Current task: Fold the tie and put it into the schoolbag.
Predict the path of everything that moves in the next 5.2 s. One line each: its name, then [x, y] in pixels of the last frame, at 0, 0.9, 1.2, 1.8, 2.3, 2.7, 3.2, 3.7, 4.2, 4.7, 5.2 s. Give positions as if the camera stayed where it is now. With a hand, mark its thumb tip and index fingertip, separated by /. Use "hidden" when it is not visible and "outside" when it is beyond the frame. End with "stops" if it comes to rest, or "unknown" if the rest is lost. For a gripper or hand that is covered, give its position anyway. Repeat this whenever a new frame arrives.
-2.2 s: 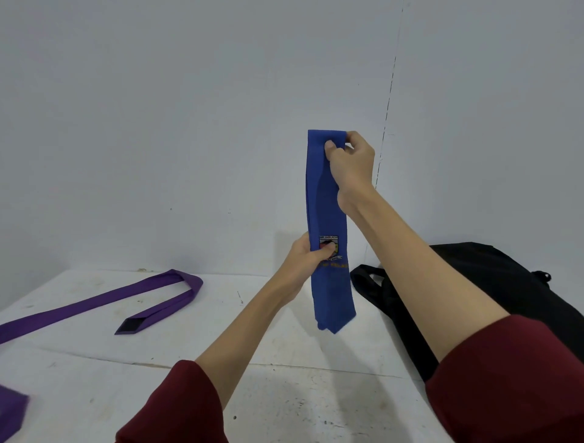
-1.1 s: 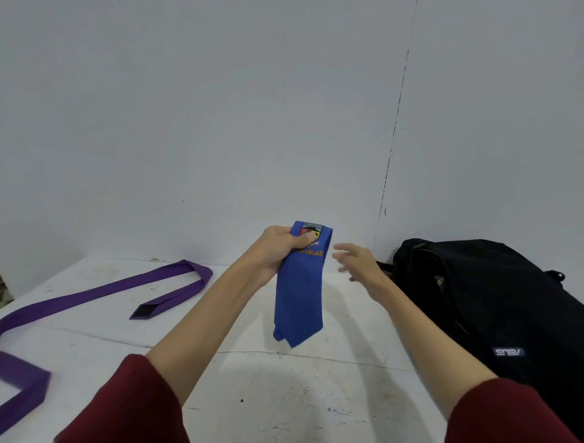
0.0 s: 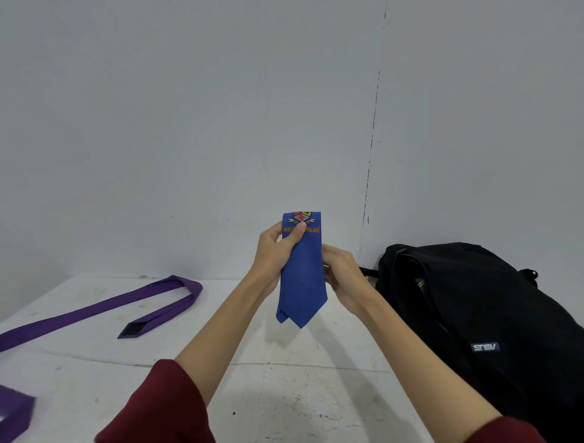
blue tie with crest: [302, 269] [294, 244] [292, 242] [291, 244] [291, 245] [305, 245] [307, 237] [331, 259] [394, 284] [401, 292] [420, 276]
left hand: [305, 222]/[309, 224] [292, 206]/[297, 209] [288, 205]/[292, 205] [287, 207]/[292, 207] [285, 212]/[288, 209] [310, 216]/[312, 213] [301, 202]/[307, 199] [329, 258]/[328, 239] [386, 271]/[377, 265] [425, 276]/[419, 275] [416, 264]/[427, 261]
right hand: [312, 243]/[297, 244] [296, 270]/[300, 277] [298, 280]/[309, 276] [292, 287]/[298, 276] [299, 277]/[313, 261] [275, 265]/[304, 225] [290, 255]/[308, 256] [338, 270]/[337, 276] [400, 286]/[406, 291] [442, 272]/[444, 269] [453, 268]/[454, 266]

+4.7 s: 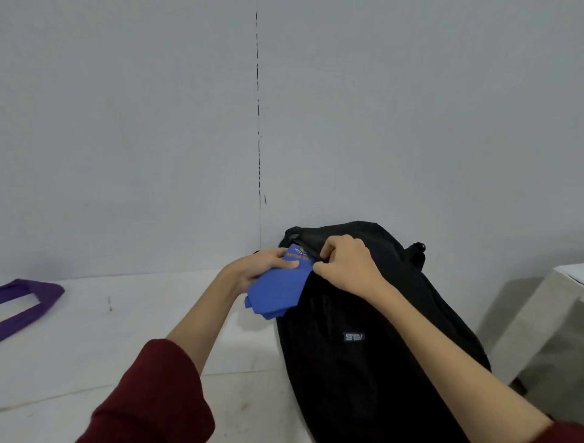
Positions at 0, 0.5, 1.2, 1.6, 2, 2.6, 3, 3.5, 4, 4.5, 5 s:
blue tie with crest: [280, 285] [310, 261] hidden hidden hidden hidden hidden hidden hidden hidden hidden
purple tie: [32, 306] [32, 306] [32, 306] [32, 306] [32, 306] [32, 306] outside outside [30, 207] [157, 72] [180, 112]
left hand: [302, 267]/[304, 263] [307, 249]/[317, 245] [305, 259]/[312, 259] [260, 264]/[264, 265] [100, 310]/[108, 309] outside outside outside outside [39, 76]/[48, 88] [84, 124]/[106, 147]
right hand: [318, 262]/[321, 258] [328, 257]/[329, 255] [313, 263]/[313, 252] [299, 275]/[312, 280] [135, 309]/[141, 310] outside outside outside outside [107, 47]/[109, 60] [181, 98]/[177, 100]

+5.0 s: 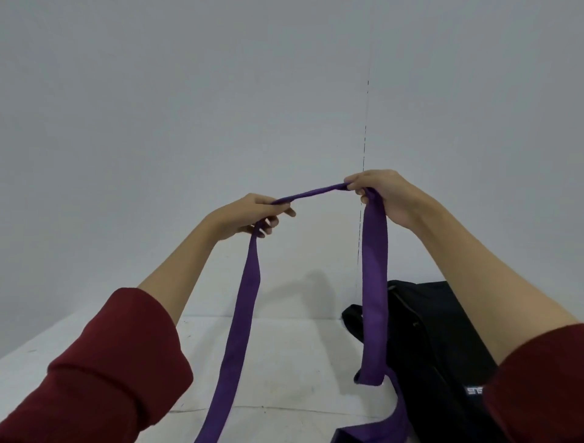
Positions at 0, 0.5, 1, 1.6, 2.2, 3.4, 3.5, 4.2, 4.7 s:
purple tie: [318, 192] [292, 187] [303, 167] [305, 183] [302, 208] [306, 219] [303, 240] [302, 273] [295, 271]
left hand: [290, 203]/[294, 216] [278, 201]/[281, 206] [285, 185]/[283, 196] [312, 201]/[313, 201] [303, 149]/[308, 160] [298, 132]/[309, 144] [312, 157]/[323, 169] [316, 194]/[327, 200] [304, 191]/[310, 197]
right hand: [348, 187]/[343, 188] [319, 223]/[327, 225] [334, 159]/[343, 168] [325, 154]/[330, 160] [303, 167]/[309, 176] [303, 163]/[304, 169] [306, 164]/[309, 172] [318, 163]/[321, 177] [298, 203]/[304, 221]

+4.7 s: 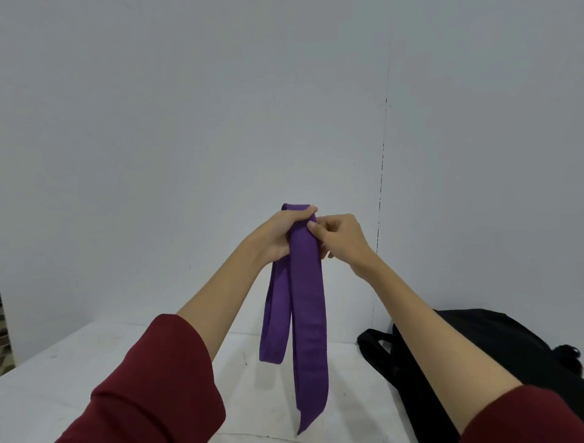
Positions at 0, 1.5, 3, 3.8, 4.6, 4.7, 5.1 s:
purple tie: [306, 292] [299, 289] [340, 285] [336, 284] [320, 310] [319, 307] [322, 316]
left hand: [316, 211]/[322, 216] [305, 206]/[314, 197] [314, 277]/[320, 292] [311, 357]/[304, 366] [329, 278]/[337, 287] [324, 269]/[337, 286] [303, 239]/[332, 252]
right hand: [310, 223]/[316, 242] [306, 257]/[315, 262] [327, 218]/[321, 218] [332, 210]/[325, 207] [322, 226]/[314, 227] [320, 226]/[312, 227] [320, 236]/[312, 235]

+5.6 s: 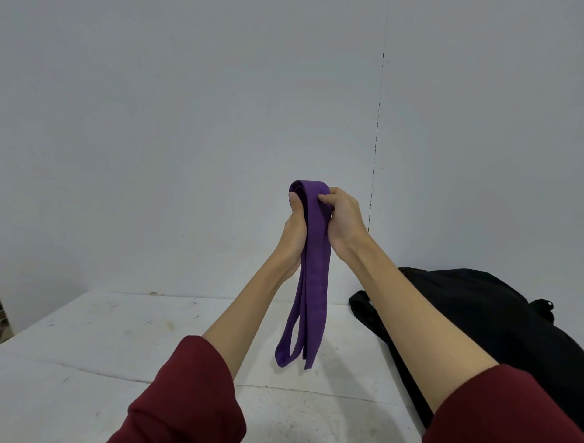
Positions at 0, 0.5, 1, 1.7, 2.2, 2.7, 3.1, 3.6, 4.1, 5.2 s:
purple tie: [315, 269] [314, 278] [319, 275] [306, 294] [309, 325] [321, 317] [323, 288] [290, 299] [296, 303] [318, 291]
left hand: [297, 191]/[331, 203] [321, 198]/[337, 219] [335, 215]/[338, 221] [320, 222]/[322, 236] [309, 259]/[320, 271] [292, 263]/[280, 286] [309, 258]/[309, 277] [311, 277]/[309, 270] [309, 276]/[316, 276] [305, 257]/[314, 262]
right hand: [317, 200]/[313, 195] [319, 204]/[316, 198] [316, 187]/[326, 182] [319, 230]/[304, 261] [293, 282]/[286, 290] [302, 281]/[301, 291] [310, 263]/[305, 272] [310, 271]/[303, 258] [307, 269]/[306, 255] [320, 264]/[319, 292]

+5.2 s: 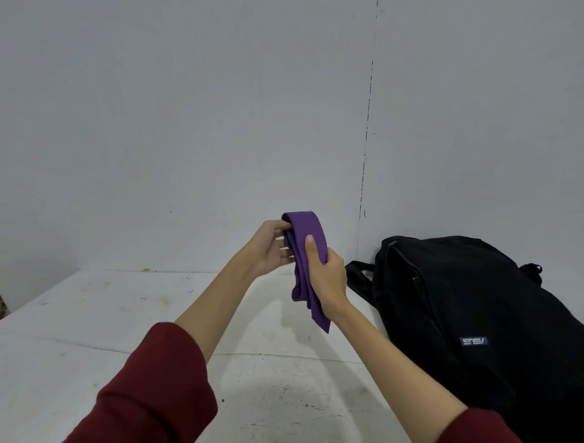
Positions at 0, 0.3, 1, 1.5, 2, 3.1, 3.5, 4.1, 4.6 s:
purple tie: [307, 260] [303, 268] [336, 285] [404, 285] [425, 286] [421, 286] [394, 291] [244, 295] [168, 319]
black backpack: [477, 324] [477, 324] [477, 324] [500, 308] outside [571, 299] [539, 297] [255, 351] [124, 357]
left hand: [294, 228]/[303, 232] [302, 233]/[314, 241] [333, 252]/[339, 262] [417, 262]/[414, 276] [404, 263]/[410, 271] [385, 279]/[368, 269] [354, 276]/[351, 290] [232, 272]/[215, 282] [205, 307]/[190, 306]
right hand: [309, 234]/[308, 262] [303, 254]/[301, 257] [375, 266]/[387, 273] [455, 274]/[460, 273] [451, 270]/[446, 254] [421, 271]/[433, 259] [400, 269]/[396, 266] [263, 266]/[269, 265] [191, 279]/[204, 277]

